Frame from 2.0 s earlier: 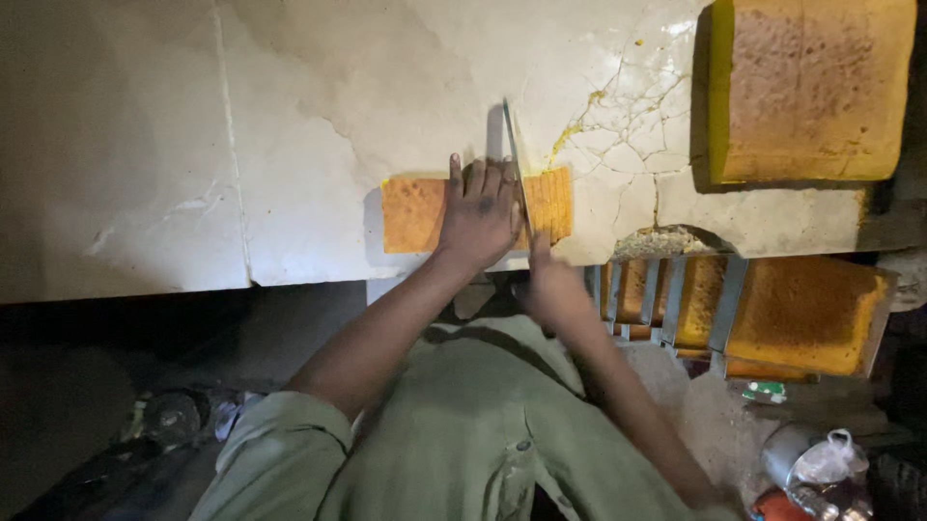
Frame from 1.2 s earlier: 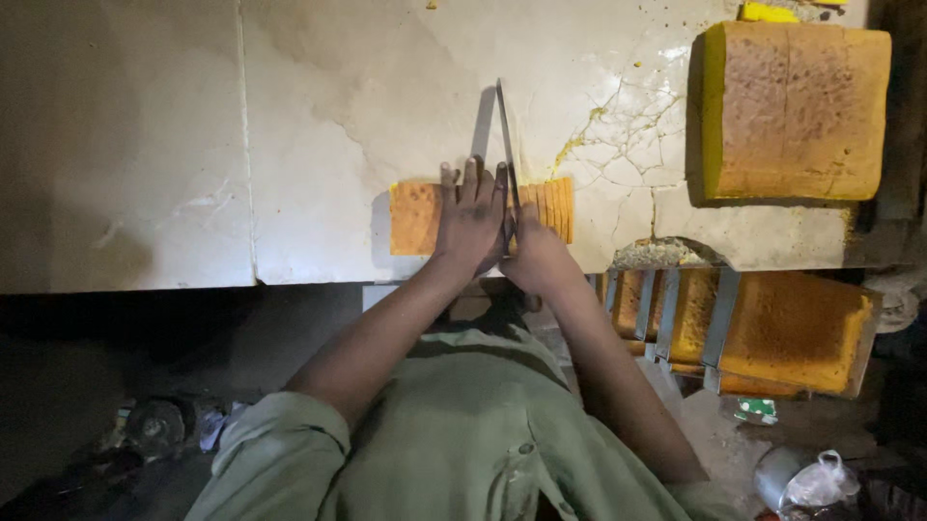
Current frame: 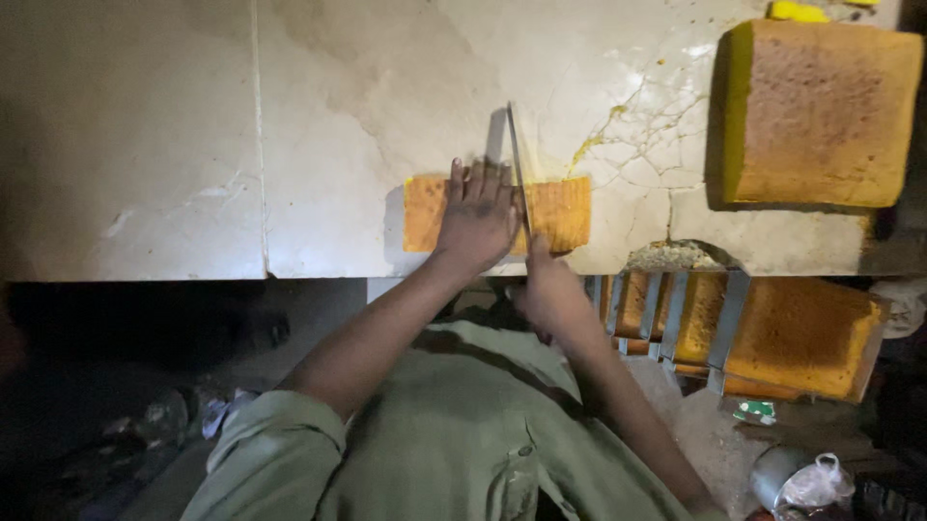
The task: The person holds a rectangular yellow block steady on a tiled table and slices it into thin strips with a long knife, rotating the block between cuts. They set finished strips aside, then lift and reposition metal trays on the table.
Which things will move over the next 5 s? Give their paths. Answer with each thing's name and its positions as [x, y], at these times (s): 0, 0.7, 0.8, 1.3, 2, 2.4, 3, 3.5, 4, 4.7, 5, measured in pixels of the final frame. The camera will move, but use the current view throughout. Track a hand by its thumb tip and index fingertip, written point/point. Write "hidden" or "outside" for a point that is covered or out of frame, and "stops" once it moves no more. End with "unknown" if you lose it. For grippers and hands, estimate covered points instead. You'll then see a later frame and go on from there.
long knife: [521, 191] [518, 171] [513, 164] [510, 184] [505, 167] [509, 257] [509, 267] [486, 156] [486, 189] [490, 201] [475, 170]
rectangular yellow cake block: [497, 214] [500, 206] [500, 205] [498, 208] [500, 203] [498, 205] [498, 205] [504, 193] stops
left hand: [518, 206]/[507, 163] [511, 197]/[501, 149] [506, 199]/[496, 150] [504, 197]/[495, 154] [499, 193]/[486, 145] [493, 204]/[481, 154] [485, 199]/[476, 150] [478, 190]/[471, 144] [478, 192]/[468, 144] [477, 200]/[466, 146] [470, 195]/[459, 143]
right hand: [518, 283]/[538, 249] [513, 268]/[532, 229] [514, 269]/[539, 223] [508, 281]/[526, 241] [494, 261]/[515, 223] [512, 320]/[516, 297] [506, 360]/[527, 293] [469, 244]/[474, 201] [483, 292]/[508, 238] [493, 294]/[513, 245] [475, 284]/[500, 234]

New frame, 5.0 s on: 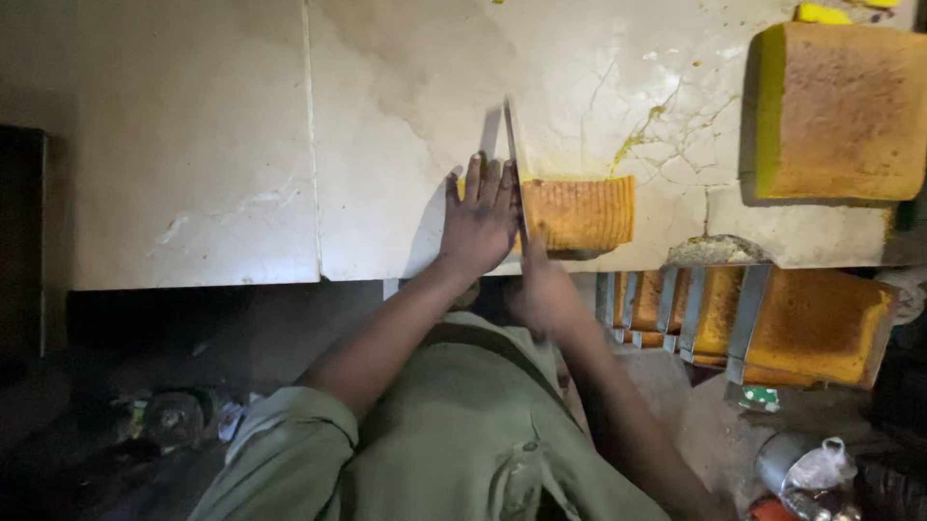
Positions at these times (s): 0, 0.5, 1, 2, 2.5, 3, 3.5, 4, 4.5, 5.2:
long knife: [519, 188] [515, 181] [513, 241] [494, 162] [497, 192] [511, 275] [488, 203] [484, 177] [493, 267] [473, 190]
left hand: [515, 213]/[505, 163] [507, 205]/[498, 159] [506, 212]/[496, 162] [490, 207]/[481, 157] [491, 207]/[483, 156] [487, 213]/[478, 164] [481, 209]/[474, 159] [473, 209]/[469, 159] [473, 217]/[464, 167] [462, 210]/[452, 167]
right hand: [522, 298]/[543, 249] [512, 277]/[530, 234] [522, 330]/[537, 289] [493, 264]/[517, 203] [501, 292]/[518, 247] [528, 329]/[527, 353] [497, 312]/[507, 262] [482, 277]/[497, 236] [506, 321]/[499, 334] [465, 284]/[487, 242]

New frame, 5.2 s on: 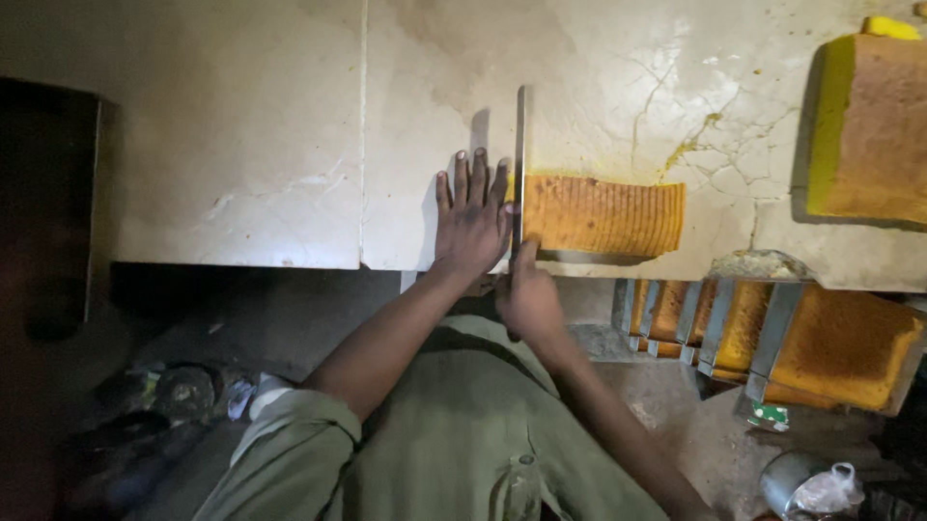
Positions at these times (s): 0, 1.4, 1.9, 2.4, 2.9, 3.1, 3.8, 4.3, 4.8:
long knife: [519, 185] [716, 221] [648, 136] outside [545, 65] [819, 64] [778, 284] [856, 238] [723, 189]
rectangular yellow cake block: [594, 217] [581, 208] [561, 204] outside outside stops
rectangular yellow cake block: [860, 129] [860, 129] [860, 129] [860, 129] [860, 129] [860, 129] [860, 129] [842, 132] [661, 174]
curved cake crust slice: hidden [445, 116] outside outside outside hidden hidden hidden hidden
left hand: [507, 205]/[500, 160] [488, 91]/[431, 57] [513, 252]/[483, 192] [309, 72]/[241, 24] [295, 61]/[264, 27] [354, 129]/[321, 97] [700, 273]/[735, 241] [849, 70]/[853, 45] [596, 150]/[589, 90]
right hand: [503, 281]/[529, 239] [683, 303]/[698, 282] [642, 220]/[654, 203] [389, 21]/outside [609, 106]/[611, 92] [806, 142]/[806, 137] [747, 341]/[749, 346] [813, 279]/[813, 277] [732, 278]/[719, 257]

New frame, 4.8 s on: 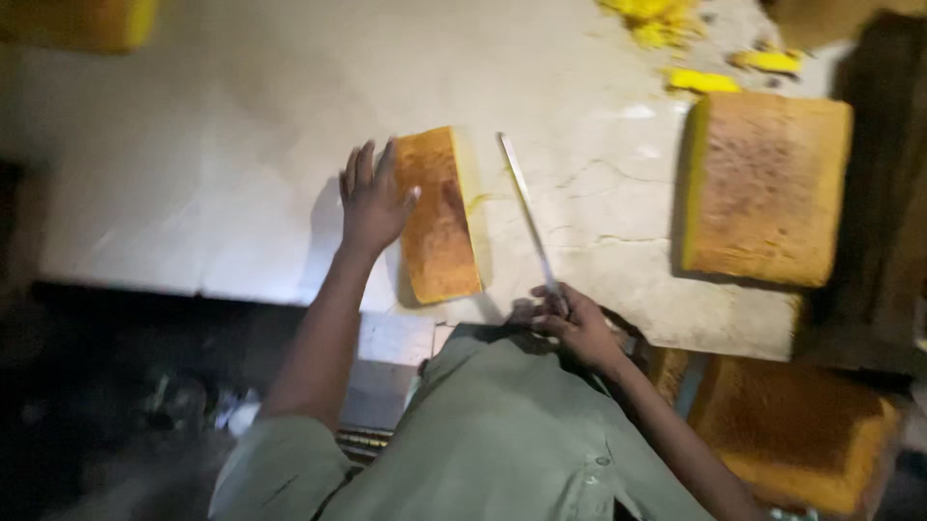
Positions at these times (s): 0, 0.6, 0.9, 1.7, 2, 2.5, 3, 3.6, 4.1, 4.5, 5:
long knife: [535, 232] [550, 259] [472, 183] [464, 156] [460, 150] [460, 181] [460, 219] [461, 247] [464, 285] [479, 228] [517, 321]
rectangular yellow cake block: [436, 216] [412, 202] [412, 199] [422, 193] [420, 193] [420, 201] [414, 197] [417, 202] [416, 204] [417, 200] [428, 213]
thin crumbly yellow cake trimming: hidden hidden hidden hidden hidden [467, 176] [467, 176] [467, 176] [467, 176] [467, 204] hidden
left hand: [415, 194]/[388, 143] [414, 286]/[392, 216] [445, 176]/[441, 126] [453, 164]/[450, 120] [450, 161]/[446, 117] [450, 157]/[448, 115] [438, 256]/[436, 210] [436, 250]/[433, 208] [435, 249]/[433, 207] [440, 273]/[442, 227] [473, 68]/[490, 48]
right hand: [545, 320]/[535, 298] [538, 332]/[555, 326] [469, 257]/[485, 234] [453, 225]/[468, 208] [449, 232]/[467, 204] [452, 250]/[466, 236] [450, 281]/[469, 264] [451, 310]/[466, 297] [455, 361]/[474, 330] [474, 310]/[490, 290] [480, 376]/[494, 374]

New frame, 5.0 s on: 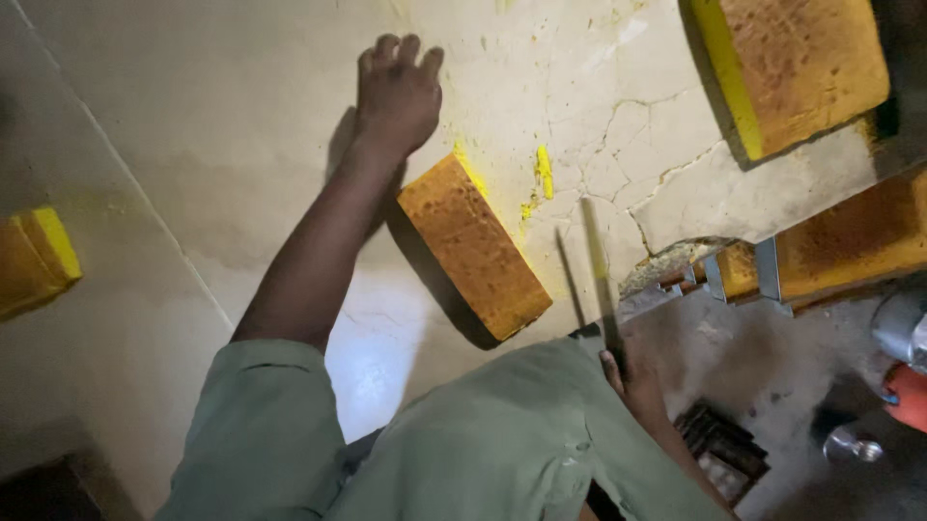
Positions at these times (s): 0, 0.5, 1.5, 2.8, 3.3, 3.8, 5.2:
long knife: [601, 287] [677, 156] [568, 214] [578, 263] [608, 300] [553, 219] [547, 227]
rectangular yellow cake block: [475, 247] [472, 282] [503, 299] [502, 305] [505, 300] [502, 296] [505, 292]
straight yellow cake end slice: hidden hidden [586, 260] [580, 120] stops
left hand: [435, 82]/[439, 50] [424, 293]/[384, 276] [586, 279]/[564, 239] [539, 283]/[514, 246] [576, 268]/[552, 229] [566, 268]/[543, 228] [557, 273]/[533, 235]
right hand: [604, 355]/[610, 344] [675, 239]/[683, 231] [608, 289]/[607, 258] [622, 335]/[620, 300] [662, 377]/[650, 344] [594, 307]/[594, 267] [588, 313]/[589, 273]

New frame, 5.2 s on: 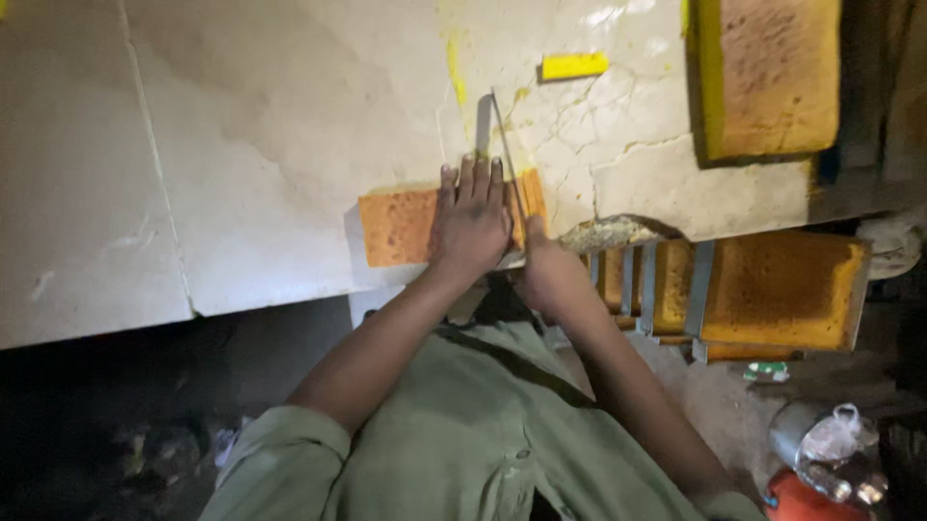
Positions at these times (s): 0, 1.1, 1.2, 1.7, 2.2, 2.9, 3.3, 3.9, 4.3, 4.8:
long knife: [513, 174] [538, 285] [523, 261] [511, 243] [492, 167] [482, 165] [509, 262] [511, 279] [472, 160] [484, 232]
left hand: [508, 209]/[497, 160] [501, 213]/[487, 165] [500, 213]/[485, 163] [495, 212]/[481, 162] [488, 208]/[473, 158] [479, 206]/[462, 157] [480, 211]/[464, 166] [476, 214]/[461, 167] [468, 209]/[450, 160] [467, 212]/[448, 162]
right hand: [525, 271]/[538, 233] [566, 375]/[569, 340] [544, 345]/[547, 303] [510, 337]/[531, 282] [499, 264]/[514, 222] [496, 271]/[510, 227] [518, 358]/[529, 303] [518, 382]/[532, 326] [485, 266]/[500, 213] [489, 328]/[513, 268]

